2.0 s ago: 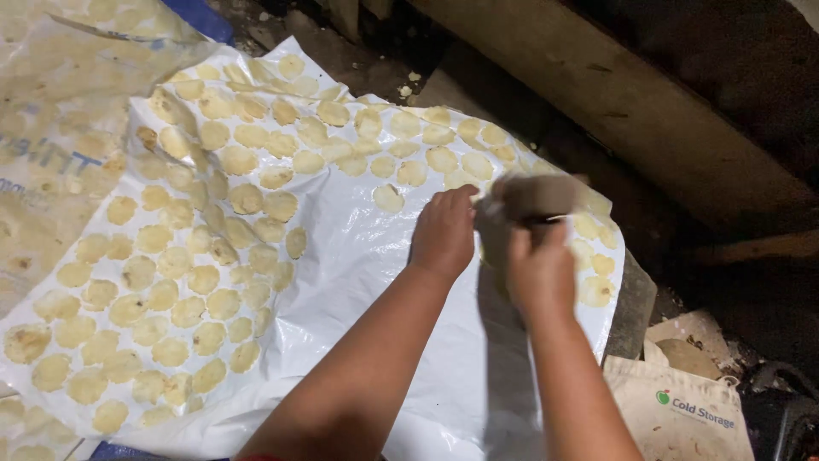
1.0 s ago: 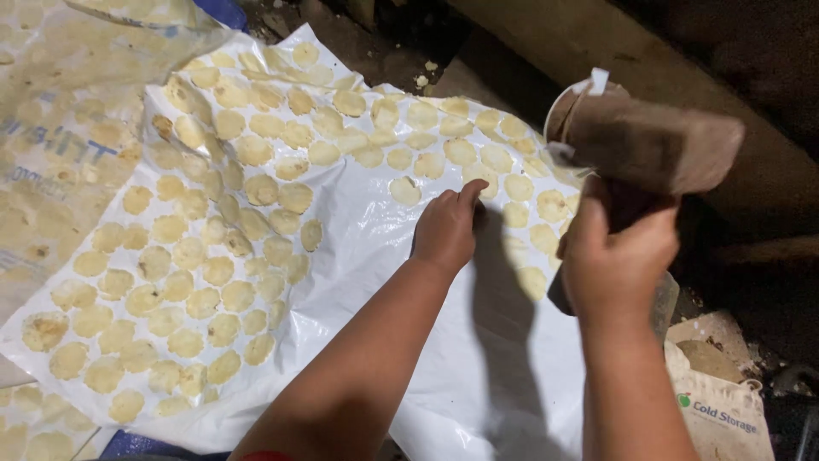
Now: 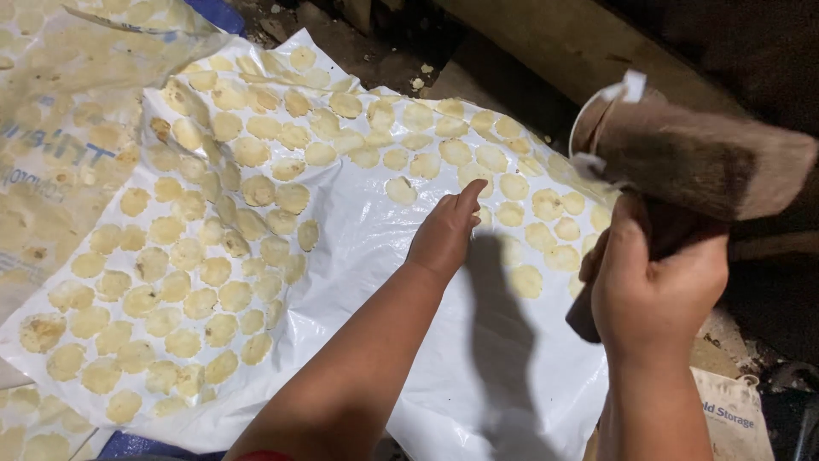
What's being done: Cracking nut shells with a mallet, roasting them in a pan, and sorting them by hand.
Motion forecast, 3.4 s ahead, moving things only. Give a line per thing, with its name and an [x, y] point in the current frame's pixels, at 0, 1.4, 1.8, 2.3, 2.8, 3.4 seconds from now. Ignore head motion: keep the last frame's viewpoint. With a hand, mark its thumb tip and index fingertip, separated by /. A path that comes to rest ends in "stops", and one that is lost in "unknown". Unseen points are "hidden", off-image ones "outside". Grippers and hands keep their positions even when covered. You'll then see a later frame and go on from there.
mallet: [678, 179] outside outside outside hidden hidden
white plastic sheet with flattened chips: [333, 254] [333, 254] [333, 254] [333, 254] [333, 254] [348, 261]
left hand: [473, 221]/[479, 184] [419, 227]/[423, 202] [425, 256]/[427, 224] [179, 72]/[178, 34] [122, 218]/[80, 198] [133, 245]/[98, 239]
right hand: [628, 208]/[654, 194] [664, 429]/[642, 422] [648, 447]/outside [680, 446]/[680, 442] [585, 361]/[591, 377] [613, 357]/[633, 375]

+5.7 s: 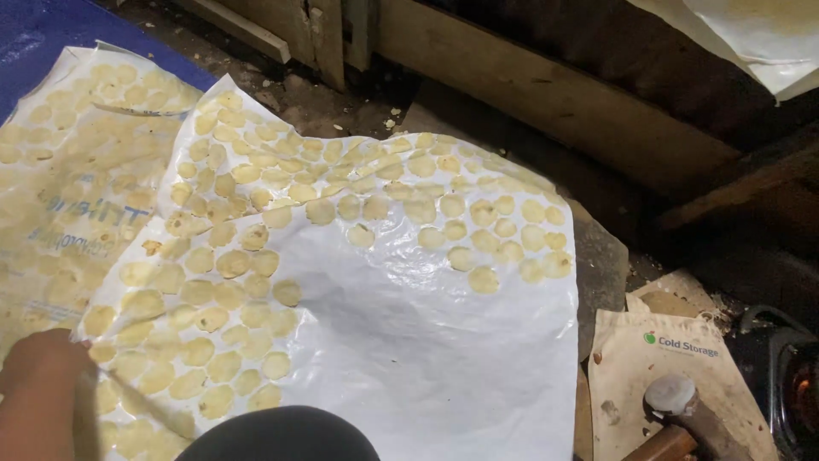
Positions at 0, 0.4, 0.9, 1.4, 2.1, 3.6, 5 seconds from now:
mallet: [685, 420] hidden hidden hidden outside [654, 349] [654, 349]
white plastic sheet with flattened chips: [326, 288] [329, 298] [341, 299] [356, 296] [436, 212] stops
left hand: [87, 351]/[71, 336] [171, 199]/[134, 191] [227, 163]/[208, 175] [201, 132]/[189, 137] [454, 250]/[443, 199] [632, 397]/[712, 350] outside/[691, 448]
right hand: [443, 420]/[454, 433] [565, 256]/[572, 260] [528, 202]/[547, 210] [617, 194]/[622, 191] outside outside outside

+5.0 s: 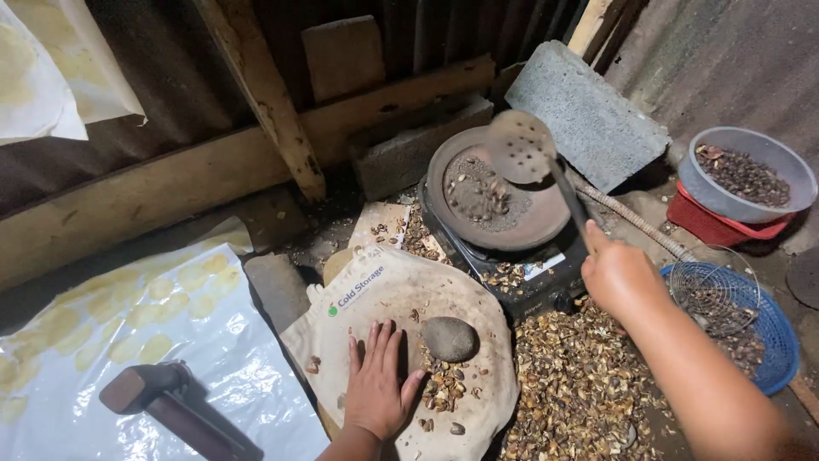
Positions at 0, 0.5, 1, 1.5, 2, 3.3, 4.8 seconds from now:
perforated ladle with wooden handle: [553, 177] [565, 199] [500, 217] [511, 210] [526, 214] [507, 218] [510, 234]
batch of roasted nuts: [476, 195] [476, 195] [466, 186] [481, 175] [498, 177] [477, 177] [488, 194]
right hand: [590, 260]/[589, 224] [612, 263]/[604, 244] [547, 251]/[539, 249] [558, 258]/[551, 250] [575, 256]/[567, 250] [553, 266]/[545, 255] [679, 329]/[685, 354]

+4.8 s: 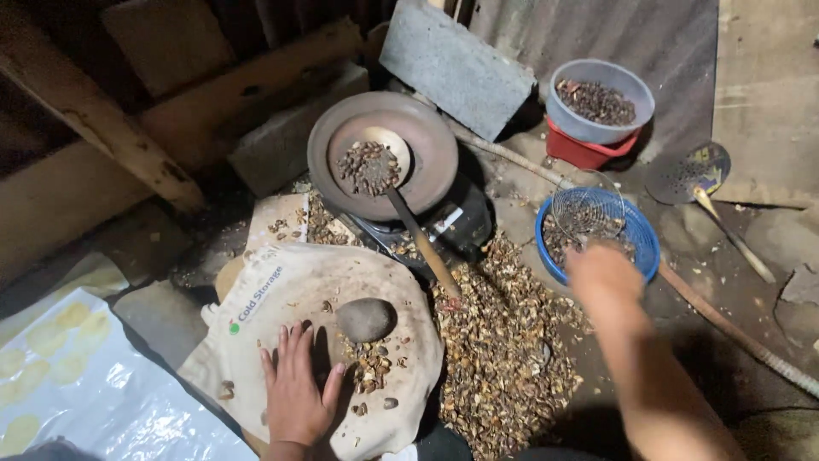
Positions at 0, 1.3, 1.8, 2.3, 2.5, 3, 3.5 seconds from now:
perforated ladle with wooden handle: [401, 205] [397, 200] [410, 199] [432, 162] [409, 167] [540, 143] [625, 273]
wire skimmer: [589, 233] [250, 147] [248, 147] [331, 205] [357, 193] [364, 195] [364, 195]
batch of roasted nuts: [369, 168] [360, 172] [370, 171] [394, 127] [365, 155] [370, 167] [370, 167]
left hand: [341, 367]/[308, 332] [269, 322]/[287, 330] [254, 315]/[275, 322] [310, 305]/[326, 319] [325, 302]/[345, 318] [322, 337]/[294, 329] [314, 392]/[295, 360]
right hand: [563, 260]/[572, 280] [448, 235]/[434, 230] [487, 224]/[464, 216] [496, 213]/[480, 191] [457, 233]/[450, 211] [564, 285]/[574, 238] [624, 359]/[631, 331]

